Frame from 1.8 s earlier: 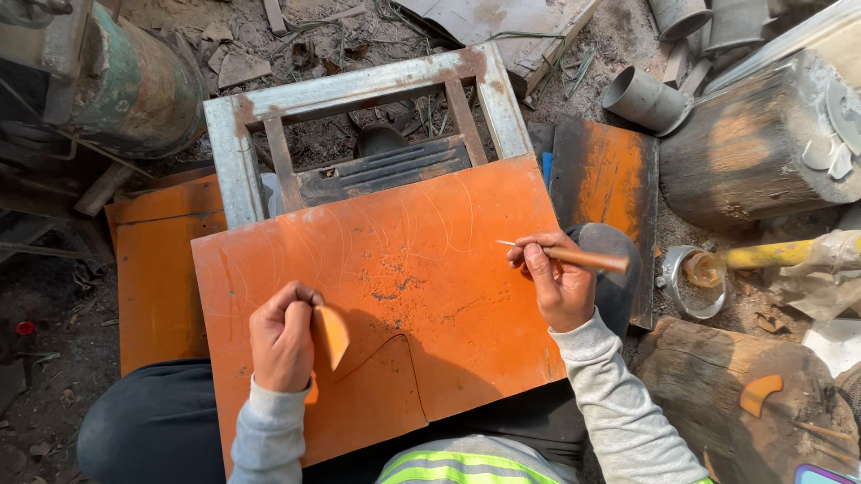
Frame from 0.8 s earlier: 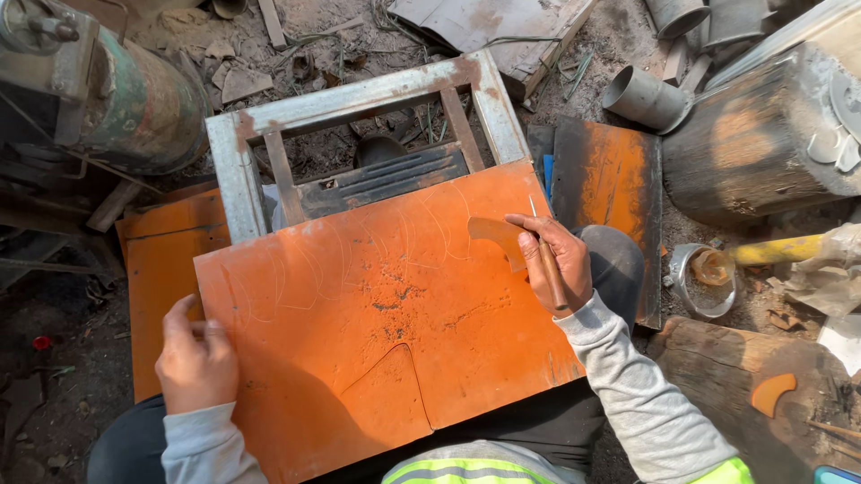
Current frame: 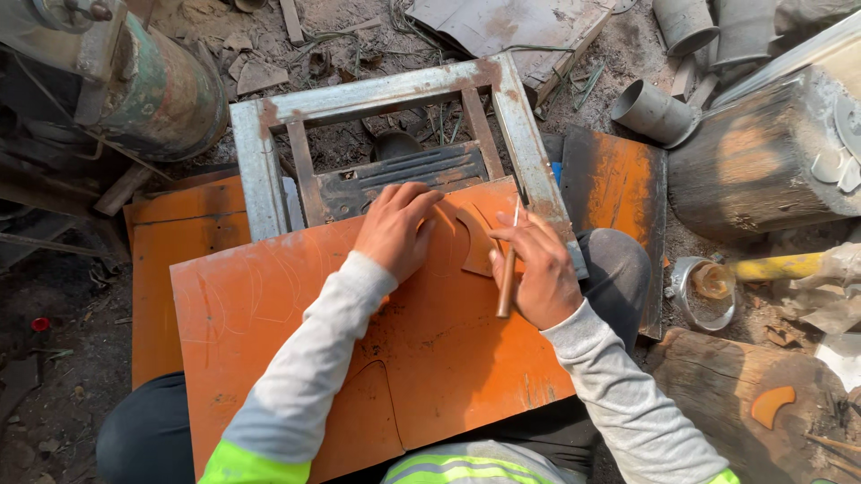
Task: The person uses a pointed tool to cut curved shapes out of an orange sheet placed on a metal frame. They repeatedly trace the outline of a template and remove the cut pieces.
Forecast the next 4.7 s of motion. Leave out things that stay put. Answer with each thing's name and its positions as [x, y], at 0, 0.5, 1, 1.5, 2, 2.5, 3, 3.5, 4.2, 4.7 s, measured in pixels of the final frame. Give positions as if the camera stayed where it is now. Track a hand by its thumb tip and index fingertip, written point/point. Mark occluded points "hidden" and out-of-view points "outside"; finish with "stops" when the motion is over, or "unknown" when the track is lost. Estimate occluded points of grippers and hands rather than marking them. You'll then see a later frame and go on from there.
wooden-handled scribing awl: [509, 269] [489, 269] [490, 274] [487, 272] [486, 272] [486, 272] [486, 272] [484, 274] [483, 281] [475, 272]
left hand: [428, 221]/[439, 194] [433, 208]/[456, 190] [433, 206]/[451, 186] [443, 215]/[455, 195] [441, 213]/[453, 195] [440, 213]/[449, 196] [441, 215]/[450, 197] [438, 208]/[448, 190] [440, 213]/[449, 187] [440, 207]/[443, 182]
right hand: [495, 256]/[493, 235] [478, 264]/[475, 234] [475, 269]/[475, 239] [473, 269]/[473, 239] [471, 271]/[470, 240] [472, 270]/[472, 240] [472, 271]/[471, 240] [471, 271]/[471, 240] [473, 273]/[473, 247] [470, 264]/[468, 237]

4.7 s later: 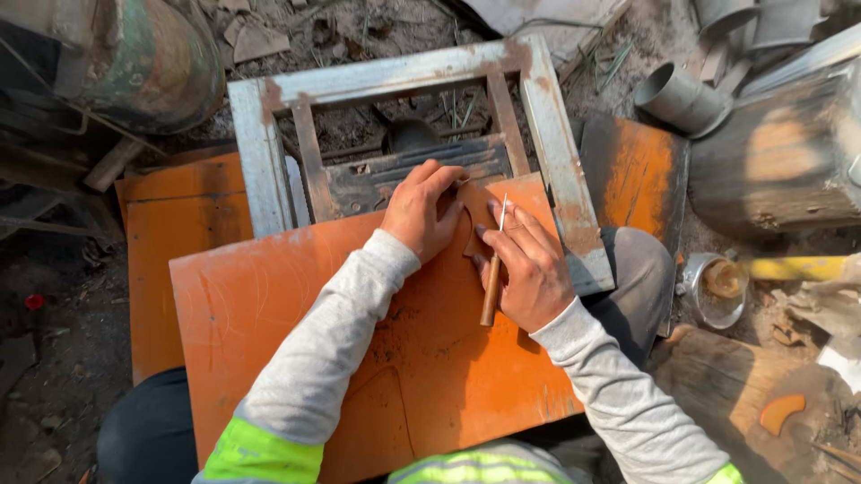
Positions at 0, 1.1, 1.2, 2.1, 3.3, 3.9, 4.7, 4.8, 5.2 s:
curved orange template: [482, 219] [483, 222] [483, 223] [482, 224] [483, 223] [493, 233] stops
wooden-handled scribing awl: [494, 269] [498, 275] [498, 275] [498, 274] [496, 273] [559, 192] [548, 206] [558, 231] [554, 311]
left hand: [457, 196]/[461, 169] [453, 200]/[465, 180] [447, 198]/[465, 182] [445, 201]/[465, 186] [447, 208]/[467, 179] [478, 258]/[485, 220] [481, 266]/[484, 222] stops
right hand: [489, 260]/[488, 232] [486, 267]/[488, 236] [486, 267]/[489, 236] [486, 268]/[487, 237] [498, 268]/[494, 240] [521, 178]/[510, 178] [513, 190]/[500, 197] [524, 209]/[512, 217] [529, 274]/[520, 273]

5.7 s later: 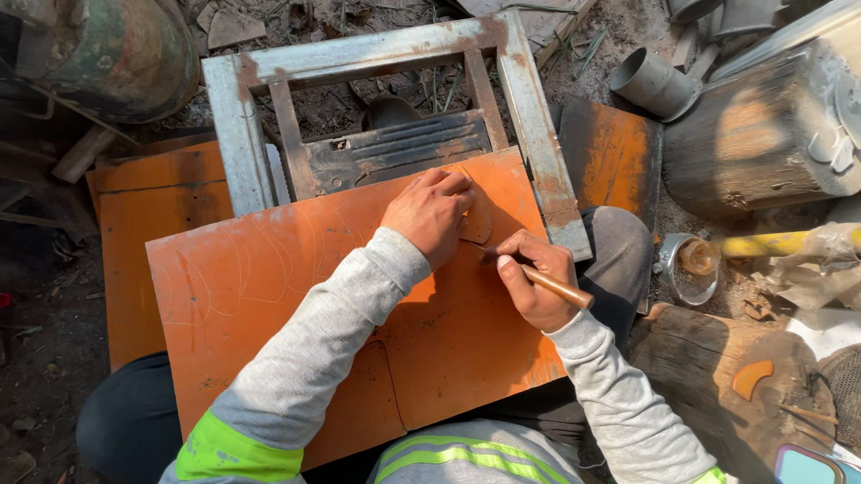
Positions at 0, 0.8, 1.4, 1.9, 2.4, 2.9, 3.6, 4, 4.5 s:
curved orange template: [476, 214] [477, 214] [450, 184] [449, 188] [451, 185] [471, 210] [457, 206] stops
wooden-handled scribing awl: [541, 278] [561, 265] [450, 105] [439, 114] [465, 103] [537, 136] [480, 173] [472, 169] [464, 168]
left hand: [456, 220]/[467, 201] [451, 227]/[463, 205] [483, 232]/[469, 197] [483, 231]/[467, 199] [480, 231]/[466, 201] [471, 240]/[457, 180] [469, 249]/[442, 170] [469, 252]/[438, 171] [470, 250]/[432, 169]
right hand: [502, 257]/[500, 255] [526, 246]/[519, 247] [437, 135]/[442, 145] [427, 149]/[438, 157] [445, 134]/[451, 138] [493, 163]/[492, 167] [459, 204]/[464, 207] [455, 206]/[457, 203] [450, 186]/[448, 174]

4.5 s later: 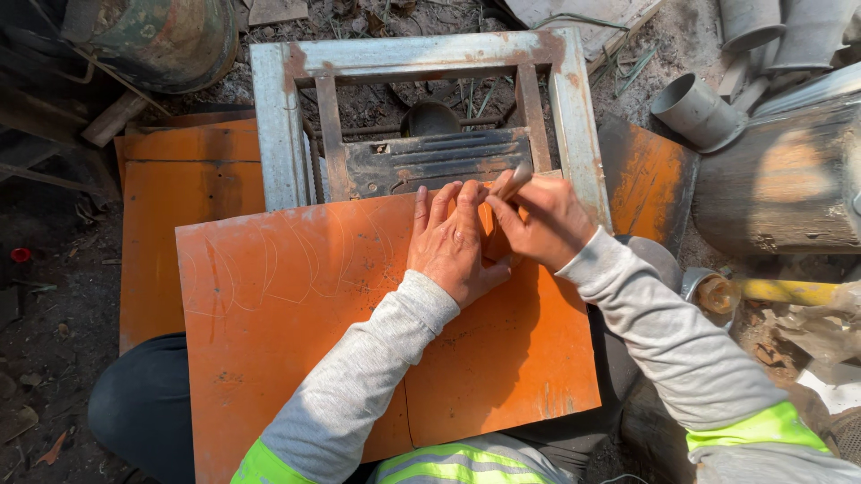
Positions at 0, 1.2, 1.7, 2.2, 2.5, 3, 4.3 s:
curved orange template: [491, 222] [519, 220] [431, 184] [422, 178] [482, 192] [540, 190] [533, 198]
wooden-handled scribing awl: [511, 186] [619, 278] [619, 274] [600, 285] [553, 211] [568, 263] [570, 262]
left hand: [505, 268]/[477, 181] [518, 250]/[509, 201] [422, 224]/[419, 193] [372, 176]/[383, 159] [455, 172]/[457, 154] [514, 165]/[533, 147] [497, 179]/[525, 159]
right hand: [494, 202]/[493, 189] [592, 248]/[589, 234] [588, 239]/[583, 231] [573, 247]/[559, 240] [542, 191]/[525, 185] [559, 250]/[562, 223] [545, 248]/[548, 223]

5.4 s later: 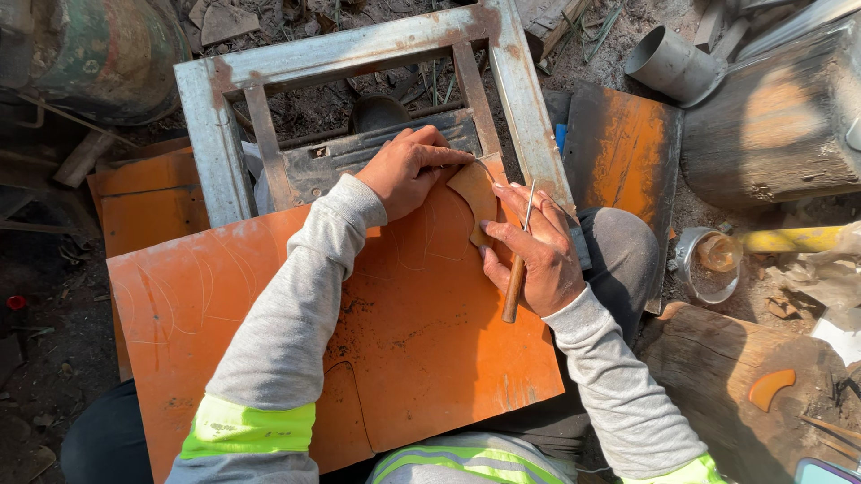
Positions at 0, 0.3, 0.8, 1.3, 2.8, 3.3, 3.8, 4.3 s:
wooden-handled scribing awl: [518, 262] [518, 262] [518, 263] [517, 263] [597, 217] [551, 149] [546, 151] [549, 187]
left hand: [446, 171]/[469, 158] [446, 179]/[467, 158] [446, 180]/[468, 158] [444, 179]/[467, 159] [484, 240]/[475, 198] [480, 251]/[475, 191] [477, 251]/[475, 196] [476, 244]/[477, 190]
right hand: [491, 251]/[489, 225] [490, 251]/[488, 225] [490, 252]/[488, 226] [490, 251]/[488, 225] [549, 179]/[530, 161] [505, 148]/[494, 151] [495, 153]/[490, 159] [508, 164]/[497, 173]

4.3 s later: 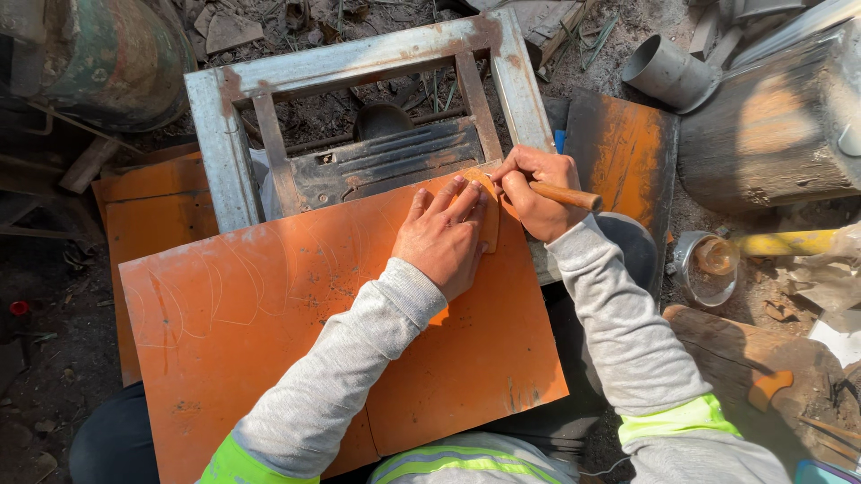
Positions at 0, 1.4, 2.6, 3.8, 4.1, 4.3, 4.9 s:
curved orange template: [488, 206] [489, 210] [468, 191] [473, 188] [480, 190] [480, 202] [466, 206]
wooden-handled scribing awl: [549, 191] [520, 306] [513, 119] [489, 106] [620, 70] [557, 127] [495, 172]
left hand: [478, 248]/[478, 195] [473, 231]/[472, 203] [500, 241]/[488, 208] [497, 245]/[488, 210] [486, 241]/[480, 202] [484, 242]/[464, 180] [484, 248]/[448, 172]
right hand: [508, 169]/[498, 178] [483, 262]/[487, 260] [479, 144]/[476, 155] [464, 138]/[471, 150] [556, 101]/[554, 126] [513, 161]/[512, 178] [472, 199]/[485, 213]

